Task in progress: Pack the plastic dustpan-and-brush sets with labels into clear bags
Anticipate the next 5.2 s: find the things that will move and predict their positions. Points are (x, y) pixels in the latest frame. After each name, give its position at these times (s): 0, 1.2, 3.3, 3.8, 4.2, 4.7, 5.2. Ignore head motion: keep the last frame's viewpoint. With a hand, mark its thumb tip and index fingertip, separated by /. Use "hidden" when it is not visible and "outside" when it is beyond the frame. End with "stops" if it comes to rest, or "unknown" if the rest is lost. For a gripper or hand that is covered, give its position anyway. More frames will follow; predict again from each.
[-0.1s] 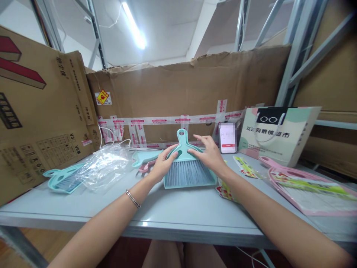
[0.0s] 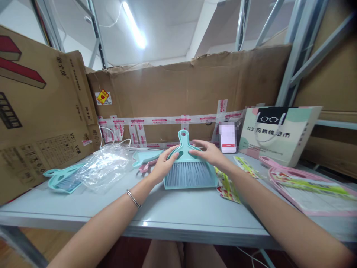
mint green dustpan: (190, 165) (192, 168) (182, 153) (180, 146) (186, 148) (186, 150) (186, 152)
mint green hand brush: (186, 162) (189, 165) (178, 147) (174, 139) (179, 142) (179, 145) (180, 146)
yellow-green paper label: (226, 185) (226, 185) (186, 156) (183, 146) (188, 147) stops
clear plastic bag: (107, 167) (107, 167) (107, 167) (107, 167) (107, 167) (104, 165) (161, 137)
left hand: (180, 153)/(181, 146) (188, 145)/(188, 147) (178, 141)/(179, 142) (181, 147)/(175, 138) (176, 141)/(175, 141) (133, 155)/(132, 156) (169, 153)/(175, 141)
right hand: (189, 150)/(190, 141) (188, 145)/(186, 147) (195, 145)/(199, 149) (201, 138)/(210, 134) (193, 150)/(194, 142) (192, 151)/(194, 144) (191, 152)/(192, 146)

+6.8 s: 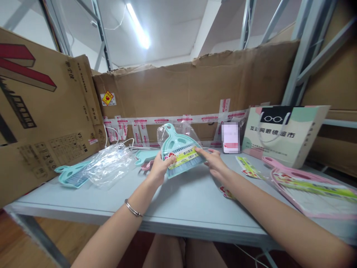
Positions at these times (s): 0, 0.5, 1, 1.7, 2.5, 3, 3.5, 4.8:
mint green dustpan: (182, 153) (187, 159) (181, 151) (184, 142) (180, 140) (178, 139) (181, 146) hidden
mint green hand brush: (179, 147) (185, 155) (181, 149) (182, 138) (178, 137) (176, 135) (180, 141) hidden
yellow-green paper label: (182, 156) (184, 156) (181, 147) (183, 138) (178, 139) (178, 138) (182, 150) hidden
clear plastic bag: (177, 141) (186, 153) (181, 151) (183, 145) (180, 142) (179, 141) (181, 148) hidden
left hand: (178, 158)/(172, 151) (174, 153)/(175, 154) (167, 155)/(166, 154) (171, 157)/(170, 139) (167, 151)/(168, 146) (165, 150)/(165, 151) (170, 161)/(171, 156) (158, 144)/(171, 151)
right hand: (196, 148)/(203, 147) (195, 154)/(193, 154) (194, 156)/(192, 150) (198, 152)/(197, 150) (193, 149)/(194, 150) (194, 149)/(198, 136) (199, 158)/(199, 153) unknown

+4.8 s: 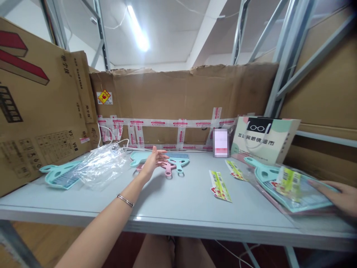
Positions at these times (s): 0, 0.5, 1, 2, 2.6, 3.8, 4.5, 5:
yellow-green paper label: hidden (288, 186) (280, 182) stops
mint green dustpan: (142, 158) (142, 158) (147, 157) (193, 170) (196, 170) (172, 146) (178, 163) (184, 169)
mint green hand brush: (179, 162) (179, 162) (179, 162) hidden hidden (190, 158) (183, 161) (183, 165)
left hand: (155, 145)/(166, 153) (155, 146)/(163, 152) (155, 153)/(154, 157) (175, 156)/(179, 165) (172, 150)/(177, 143) (156, 137)/(159, 135) (177, 149)/(180, 147) (181, 153)/(184, 153)

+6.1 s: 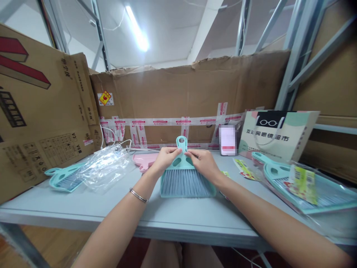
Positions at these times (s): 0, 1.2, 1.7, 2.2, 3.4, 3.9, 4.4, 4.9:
mint green dustpan: (187, 174) (180, 166) (179, 163) (178, 157) (184, 149) (187, 151) stops
mint green hand brush: (185, 170) (179, 161) (177, 158) (176, 152) (179, 143) (182, 146) stops
yellow-green paper label: (225, 185) (231, 187) (235, 170) (181, 166) (186, 152) (190, 152) stops
clear plastic bag: (107, 168) (107, 168) (107, 168) (107, 168) (107, 168) (101, 166) (99, 167) (104, 165)
left hand: (186, 149)/(185, 155) (176, 151)/(177, 153) (175, 149)/(175, 151) (171, 144)/(176, 150) (182, 156)/(177, 144) (138, 160)/(130, 153) (134, 172)/(132, 166) (126, 155)/(124, 151)
right hand: (187, 153)/(184, 159) (224, 179)/(225, 171) (221, 157)/(222, 156) (186, 155)/(193, 157) (188, 152)/(188, 150) (192, 153)/(192, 148) stops

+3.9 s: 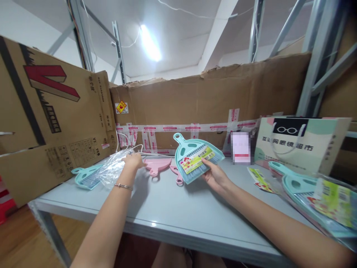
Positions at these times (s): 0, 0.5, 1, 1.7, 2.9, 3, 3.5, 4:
mint green dustpan: (196, 158) (195, 158) (195, 158) (202, 156) (203, 172) (202, 170) (194, 170) (194, 168)
mint green hand brush: (190, 153) (189, 153) (189, 153) (196, 150) (195, 169) (195, 167) (188, 164) (189, 163)
yellow-green paper label: (197, 159) (196, 160) (196, 160) (203, 156) (204, 170) (205, 168) (195, 166) (194, 165)
clear plastic bag: (117, 168) (115, 169) (119, 167) (163, 163) (170, 157) (168, 152) (172, 151) (179, 154)
left hand: (148, 164)/(142, 158) (145, 175)/(143, 170) (138, 160)/(137, 155) (164, 172)/(167, 167) (160, 156)/(161, 159) (166, 154)/(167, 157) (178, 158)/(181, 157) (186, 164)/(192, 156)
right hand: (201, 160)/(201, 155) (200, 160)/(201, 155) (201, 160)/(201, 155) (207, 156)/(207, 151) (205, 163)/(201, 159) (206, 163)/(202, 159) (200, 164)/(197, 160) (196, 165)/(195, 161)

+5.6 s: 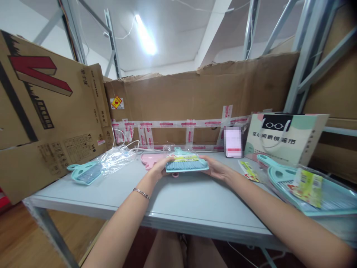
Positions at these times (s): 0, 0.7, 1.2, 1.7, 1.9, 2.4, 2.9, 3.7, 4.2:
mint green dustpan: (186, 162) (185, 156) (188, 155) (186, 145) (186, 142) (184, 143) (183, 153) (222, 158) (217, 164)
mint green hand brush: (185, 160) (184, 153) (186, 153) (184, 142) (184, 138) (184, 138) (183, 148) (218, 154) (215, 161)
yellow-green paper label: (185, 158) (184, 152) (187, 152) (185, 142) (185, 141) (183, 145) (183, 156) (220, 154) (216, 162)
clear plastic bag: (184, 156) (185, 157) (187, 158) (186, 149) (185, 144) (184, 144) (183, 154) (220, 158) (217, 164)
left hand: (176, 158)/(176, 159) (175, 159)/(171, 163) (179, 160)/(175, 164) (178, 165)/(180, 150) (177, 157)/(178, 151) (172, 152)/(171, 154) (173, 166)/(173, 159) (174, 154)/(173, 155) (163, 162)/(165, 160)
right hand: (197, 159)/(194, 159) (196, 163)/(195, 161) (200, 158)/(197, 154) (200, 152)/(206, 139) (203, 151)/(201, 143) (195, 156)/(202, 141) (198, 165)/(197, 155) (237, 149)/(236, 153) (227, 162)/(230, 160)

